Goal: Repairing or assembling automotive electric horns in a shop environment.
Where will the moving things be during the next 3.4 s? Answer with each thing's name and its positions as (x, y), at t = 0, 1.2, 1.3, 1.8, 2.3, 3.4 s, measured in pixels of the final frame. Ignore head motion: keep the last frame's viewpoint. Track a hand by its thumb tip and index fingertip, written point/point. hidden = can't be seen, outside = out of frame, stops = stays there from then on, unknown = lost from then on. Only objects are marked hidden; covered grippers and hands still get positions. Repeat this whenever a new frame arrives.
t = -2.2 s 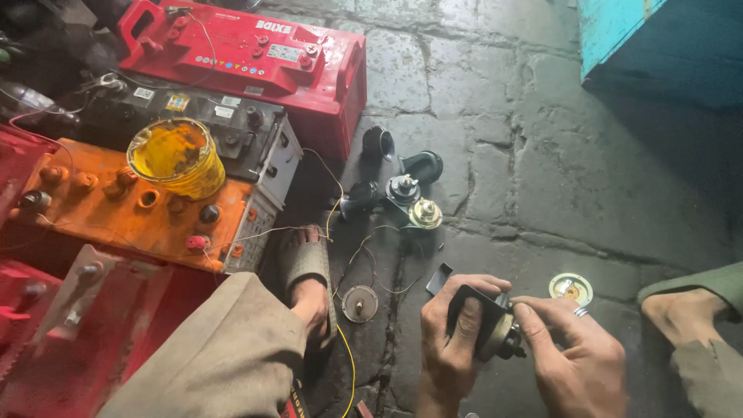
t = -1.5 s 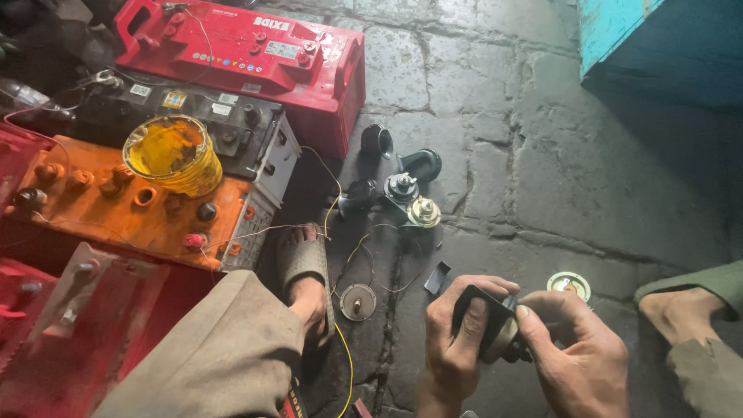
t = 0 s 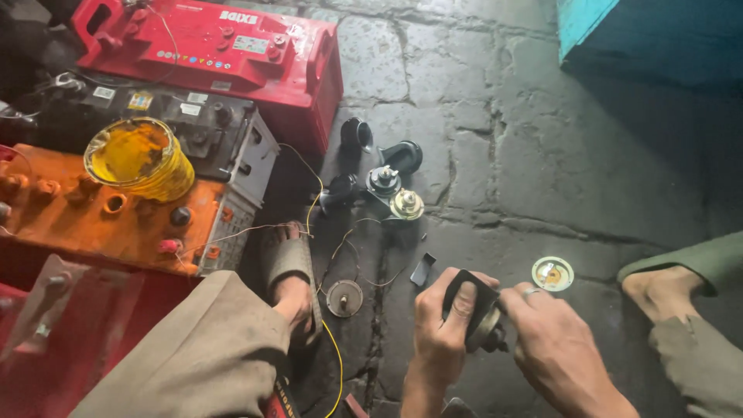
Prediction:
black snail horn with metal body: (478, 313) hidden hidden (454, 301) (483, 318) (476, 317)
left hand: (471, 278)/(490, 284) (433, 282)/(449, 285) (423, 279)/(441, 283) (432, 277)/(451, 280) (473, 281)/(494, 286) (470, 281)/(486, 288)
right hand: (527, 325)/(501, 295) (488, 294)/(486, 292) (484, 297)/(483, 294) (500, 297)/(500, 294) (505, 304)/(502, 301) (496, 302)/(490, 307)

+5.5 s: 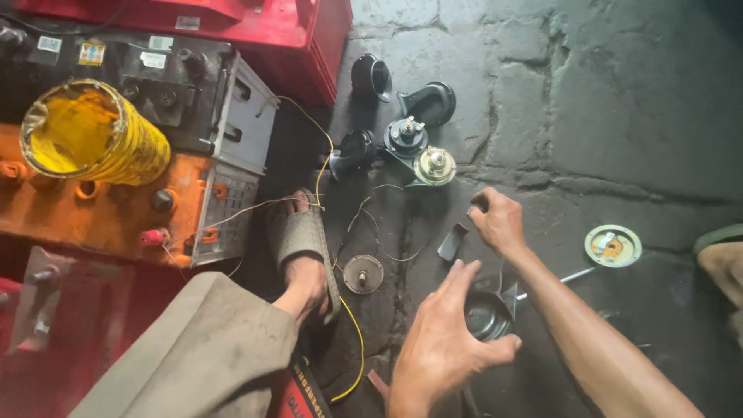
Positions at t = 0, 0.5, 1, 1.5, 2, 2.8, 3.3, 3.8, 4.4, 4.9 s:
black snail horn with metal body: hidden hidden (496, 330) (562, 366) outside outside outside outside outside outside
small metal screw: hidden (478, 224) hidden hidden hidden hidden hidden outside hidden hidden
right hand: (476, 206)/(478, 198) (480, 218)/(491, 219) (485, 230)/(490, 227) (577, 256)/(572, 251) outside outside outside outside outside outside

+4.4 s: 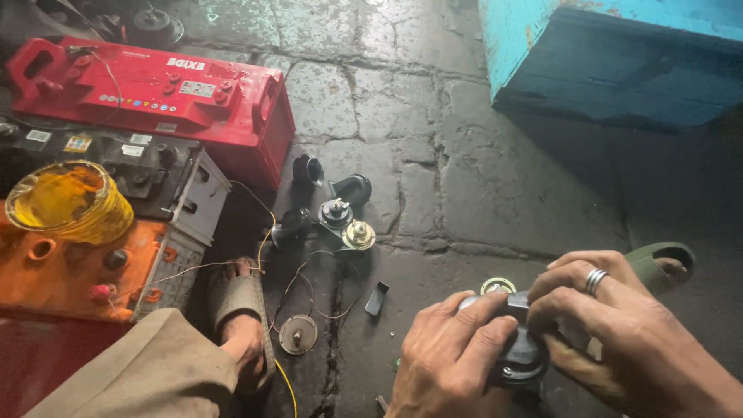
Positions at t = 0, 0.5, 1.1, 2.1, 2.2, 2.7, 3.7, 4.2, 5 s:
black snail horn with metal body: (513, 343) (519, 342) (521, 338) (478, 326) (478, 322) (428, 308) (378, 306) (375, 286) (401, 294)
left hand: (508, 360)/(506, 319) (517, 365)/(507, 319) (515, 362)/(504, 321) (506, 353)/(473, 307) (483, 346)/(463, 307) (443, 322)/(425, 288) (381, 315)/(361, 285) (253, 277)/(253, 268) (415, 306)/(398, 289)
right hand: (543, 346)/(539, 319) (558, 345)/(558, 320) (562, 342)/(555, 317) (517, 335)/(502, 297) (517, 329)/(500, 261) (454, 298)/(477, 210) unknown

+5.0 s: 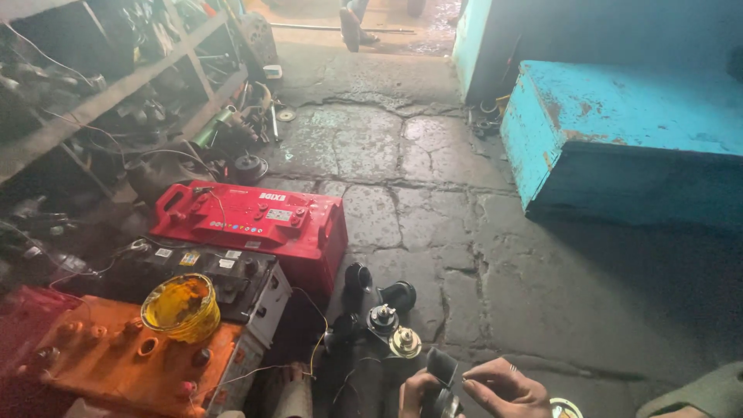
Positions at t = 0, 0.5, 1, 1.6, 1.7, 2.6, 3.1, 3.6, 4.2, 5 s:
black snail horn with metal body: (439, 387) (449, 380) (456, 390) (459, 393) (458, 394) (452, 385) (461, 395) (446, 384) (337, 375) (356, 384)
left hand: (454, 400)/(436, 382) (441, 383)/(448, 377) (477, 411)/(456, 377) (481, 414)/(459, 378) (480, 415)/(456, 380) (448, 382)/(451, 370) (484, 417)/(460, 383) (467, 403)/(440, 372) (348, 373)/(318, 370) (353, 375)/(332, 376)
right hand: (473, 385)/(472, 377) (469, 391)/(469, 383) (481, 398)/(479, 388) (483, 402)/(481, 395) (484, 399)/(480, 391) (482, 399)/(471, 377) (492, 412)/(479, 379) (480, 398)/(465, 381) outside outside

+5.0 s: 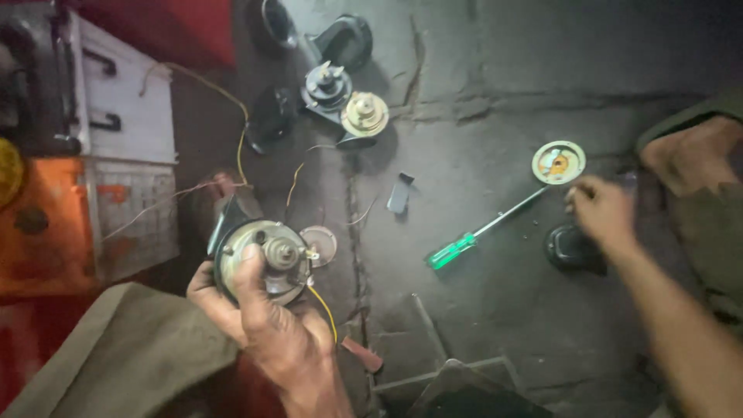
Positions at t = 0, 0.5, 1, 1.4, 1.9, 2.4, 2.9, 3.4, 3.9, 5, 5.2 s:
black snail horn with metal body: (262, 258) (294, 251) (256, 258) (285, 252) (301, 254) (390, 273) (449, 323) outside outside outside (558, 413)
small silver combination wrench: hidden hidden hidden hidden hidden (446, 275) (531, 263) outside (688, 283) outside outside
left hand: (246, 255)/(215, 253) (280, 244)/(247, 245) (249, 253)/(226, 252) (270, 245)/(241, 241) (302, 249)/(260, 240) (423, 306)/(353, 253) (516, 364)/(432, 308) outside outside outside outside
right hand: (567, 192)/(565, 185) (401, 253)/(395, 248) (394, 322)/(392, 319) (400, 332)/(388, 319) (463, 260)/(464, 269) (446, 260)/(463, 264) (590, 235)/(558, 231) outside outside/(703, 264) outside outside

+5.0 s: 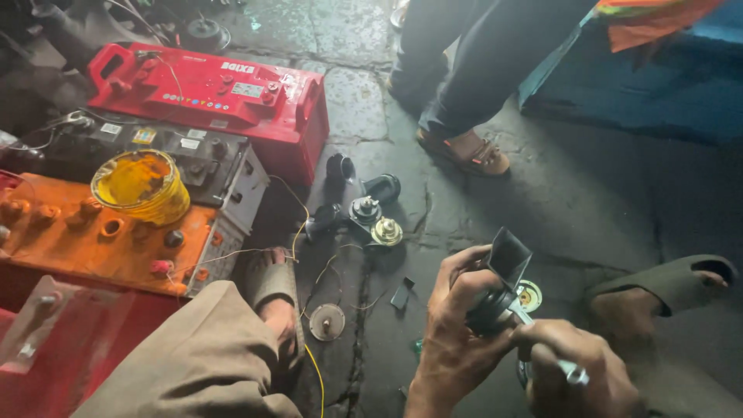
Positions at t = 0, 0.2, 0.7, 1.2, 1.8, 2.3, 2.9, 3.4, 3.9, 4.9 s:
black snail horn with metal body: (496, 288) (495, 290) (509, 300) (511, 300) (508, 301) (500, 300) (507, 301) (506, 305) (520, 307) (524, 296)
small silver combination wrench: (546, 340) (542, 348) (596, 283) (557, 355) (543, 346) (596, 304) (583, 333) (554, 354) (586, 299) (567, 290)
left hand: (530, 321)/(500, 277) (531, 322)/(500, 280) (521, 327)/(508, 286) (548, 340)/(516, 288) (530, 339)/(509, 292) (517, 337)/(507, 291) (524, 341)/(516, 293) (533, 341)/(516, 295) (531, 349)/(526, 301) (542, 339)/(542, 313)
right hand: (546, 340)/(550, 327) (532, 350)/(542, 335) (607, 294)/(577, 289) (537, 362)/(546, 349) (566, 349)/(553, 335) (609, 307)/(574, 298) (570, 344)/(580, 330) (556, 341)/(555, 322) (620, 283)/(580, 294) (591, 278)/(563, 284)

